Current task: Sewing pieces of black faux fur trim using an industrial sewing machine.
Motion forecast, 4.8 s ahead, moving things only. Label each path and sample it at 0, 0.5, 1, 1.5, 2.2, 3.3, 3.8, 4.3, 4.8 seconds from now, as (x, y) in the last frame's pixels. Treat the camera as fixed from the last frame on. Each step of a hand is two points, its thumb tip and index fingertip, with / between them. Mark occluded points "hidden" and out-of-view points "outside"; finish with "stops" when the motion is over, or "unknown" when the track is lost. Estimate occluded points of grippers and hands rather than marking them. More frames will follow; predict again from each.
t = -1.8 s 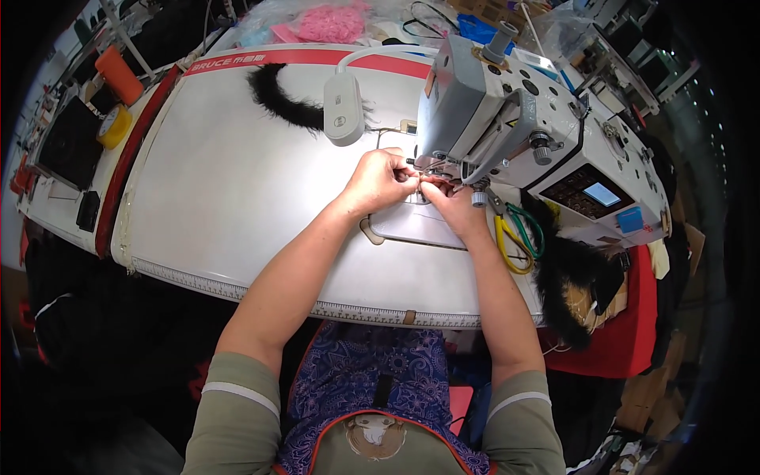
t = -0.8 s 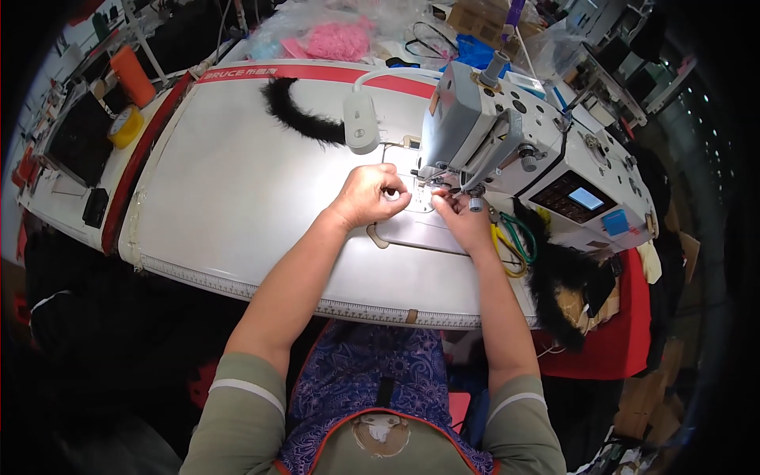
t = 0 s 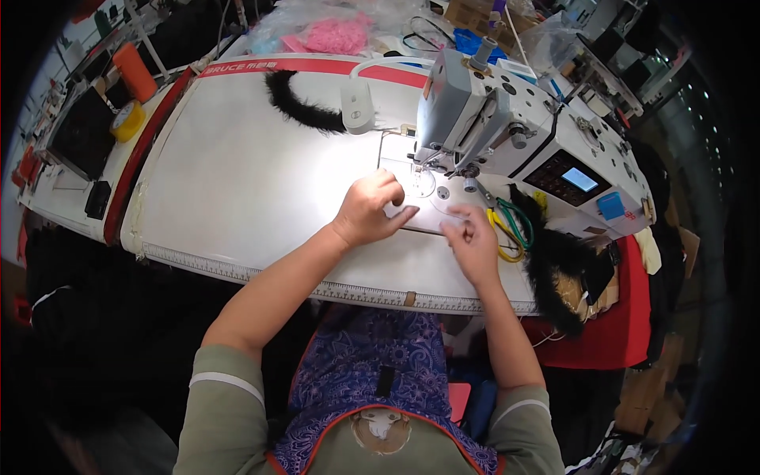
thin dark sewing thread: (437, 209) (429, 185) (430, 180) (407, 198) (425, 200) (410, 193) (413, 178) stops
left hand: (411, 211)/(397, 206) (400, 191)/(393, 182) (421, 175)/(411, 173) (391, 219)/(396, 211) (405, 226)/(409, 223) (397, 195)/(400, 193) (405, 181)/(405, 179) (411, 181)/(409, 178) (411, 180)/(410, 176)
right hand: (443, 229)/(446, 213) (429, 191)/(427, 191) (428, 193)/(430, 191) (417, 187)/(412, 186) (511, 247)/(514, 225) (502, 243)/(513, 223) (447, 196)/(445, 194) (423, 187)/(423, 178) (422, 187)/(423, 177)

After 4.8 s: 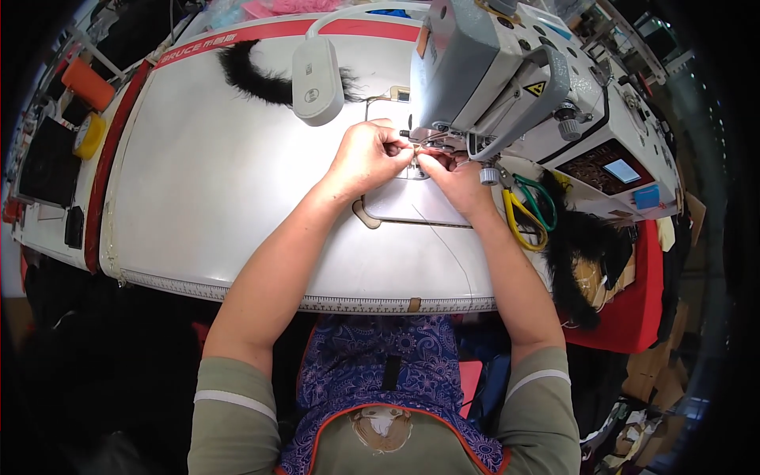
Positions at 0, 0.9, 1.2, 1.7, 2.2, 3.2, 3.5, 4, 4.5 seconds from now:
thin dark sewing thread: (416, 151) (416, 151) (417, 151) (416, 152) (418, 151) (418, 155) (422, 149) (454, 191) (464, 182)
left hand: (408, 154)/(406, 149) (411, 157)/(403, 153) (410, 159)/(406, 154) (409, 158)/(407, 154) (411, 157)/(406, 153) (396, 157)/(395, 153) (399, 145)/(399, 136) (435, 195)/(436, 183) (422, 191)/(447, 170)
right hand: (421, 160)/(422, 147) (421, 160)/(422, 152) (423, 161)/(423, 153) (422, 158)/(423, 150) (420, 159)/(422, 152) (440, 165)/(439, 161) (435, 168)/(434, 162) (442, 215)/(442, 210) (489, 273)/(491, 269)

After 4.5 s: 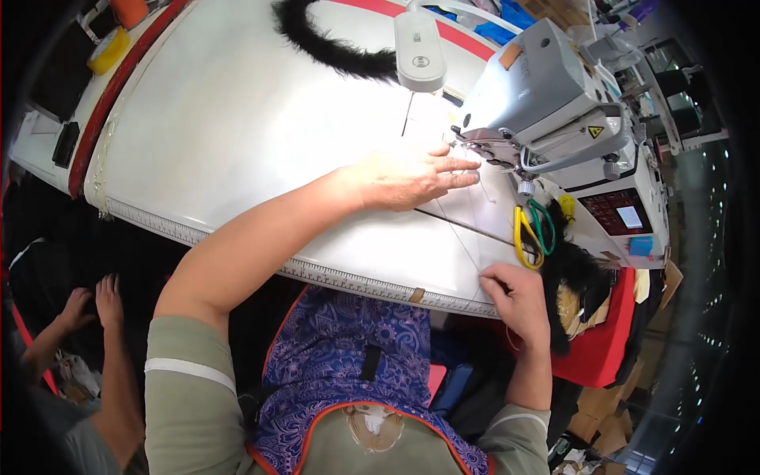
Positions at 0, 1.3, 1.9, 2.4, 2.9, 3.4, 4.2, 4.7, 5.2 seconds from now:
yellow and green handled scissors: (530, 223) (526, 218) (500, 231) (511, 226) (542, 228) stops
thin dark sewing thread: (486, 190) (444, 175) (442, 173) (425, 140) (444, 147) (447, 154) stops
left hand: (444, 188)/(472, 175) (430, 176)/(436, 174) (430, 174)/(432, 173) (415, 141)/(417, 138) (434, 147)/(433, 142) (442, 153)/(436, 150) (442, 154)/(443, 151) stops
right hand: (488, 280)/(490, 277) (532, 236)/(539, 210) (507, 260)/(523, 228) (516, 253)/(528, 229) (480, 183)/(479, 176) (449, 164)/(453, 153) (451, 164)/(452, 157) stops

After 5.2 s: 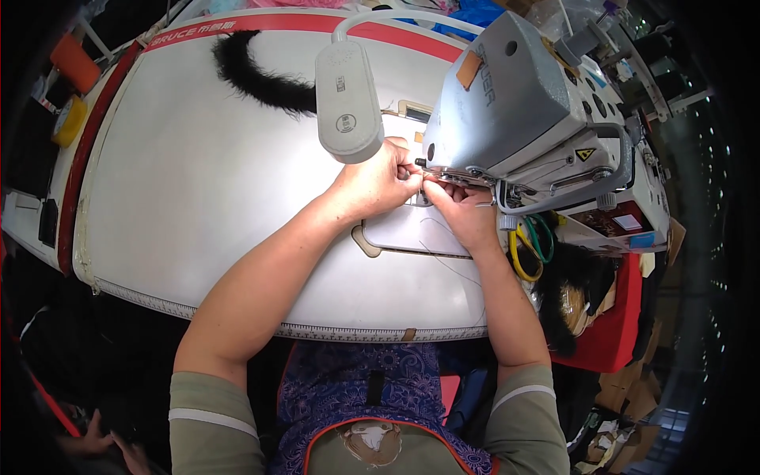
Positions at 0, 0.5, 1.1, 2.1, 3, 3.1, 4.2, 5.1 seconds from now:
left hand: (416, 177)/(415, 175) (416, 181)/(408, 180) (404, 199)/(394, 189) (414, 214)/(397, 210) (413, 214)/(412, 192) (412, 213)/(409, 194) (407, 190)/(388, 193) (412, 191)/(397, 194)
right hand: (426, 188)/(426, 180) (427, 186)/(428, 180) (455, 188)/(454, 185) (453, 174)/(454, 170) (462, 200)/(466, 196) (467, 185)/(476, 183) (504, 242)/(507, 220) (510, 240)/(514, 224)

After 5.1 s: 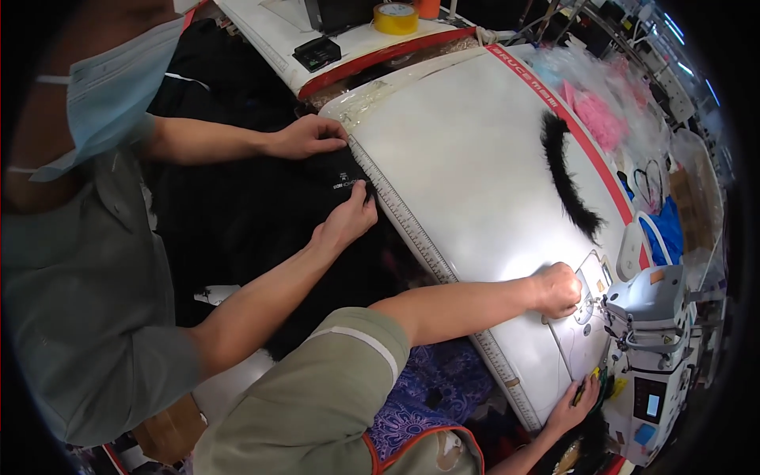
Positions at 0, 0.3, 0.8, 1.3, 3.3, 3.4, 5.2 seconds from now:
black faux fur strip: (562, 180) (562, 180) (562, 180) (562, 180) (562, 180) (562, 180) (509, 269)
left hand: (569, 308)/(560, 302) (566, 310)/(559, 307) (571, 331)/(568, 326) (565, 329)/(561, 318) (324, 190)/(332, 180) (339, 187)/(344, 176) (489, 139)/(503, 170)
right hand: (578, 385)/(588, 378) (577, 388)/(587, 379) (576, 393)/(586, 384) (576, 390)/(588, 382) (581, 373)/(593, 366) (580, 370)/(591, 363) (530, 370)/(542, 355)

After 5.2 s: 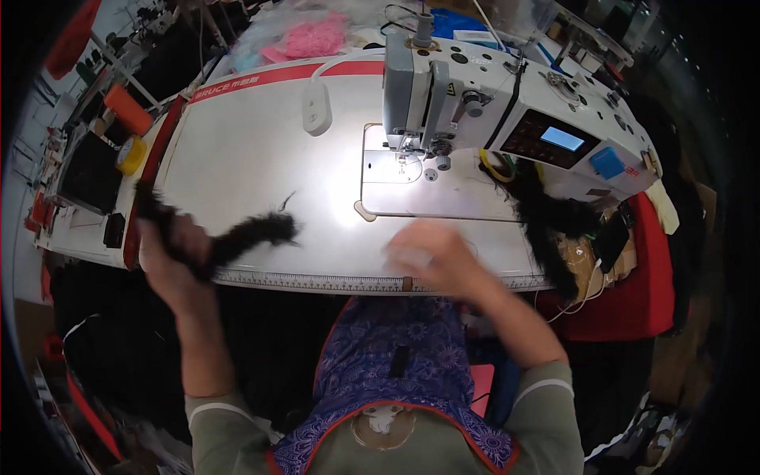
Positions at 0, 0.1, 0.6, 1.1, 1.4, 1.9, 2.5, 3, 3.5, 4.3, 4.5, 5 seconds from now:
black faux fur strip: (214, 255) (297, 286) (374, 264) (388, 277) (382, 275) (407, 280) (389, 240) (400, 240) (406, 247) (406, 257) stops
left hand: (143, 214)/(170, 211) (218, 232)/(246, 227) (313, 236)/(321, 237) (399, 267)/(393, 258) (376, 258)/(373, 252) (403, 260)/(402, 259) (362, 191)/(362, 185) (364, 198)/(368, 186) (387, 205)/(395, 196) (390, 209)/(399, 199) (391, 208)/(399, 198) (398, 203)/(403, 193)
right hand: (406, 262)/(401, 242) (342, 333)/(324, 305) (455, 230)/(445, 217) (396, 272)/(399, 238) (500, 261)/(481, 243) (477, 312)/(488, 294) (412, 212)/(415, 202) (424, 198)/(416, 184) (425, 205)/(417, 194) stops

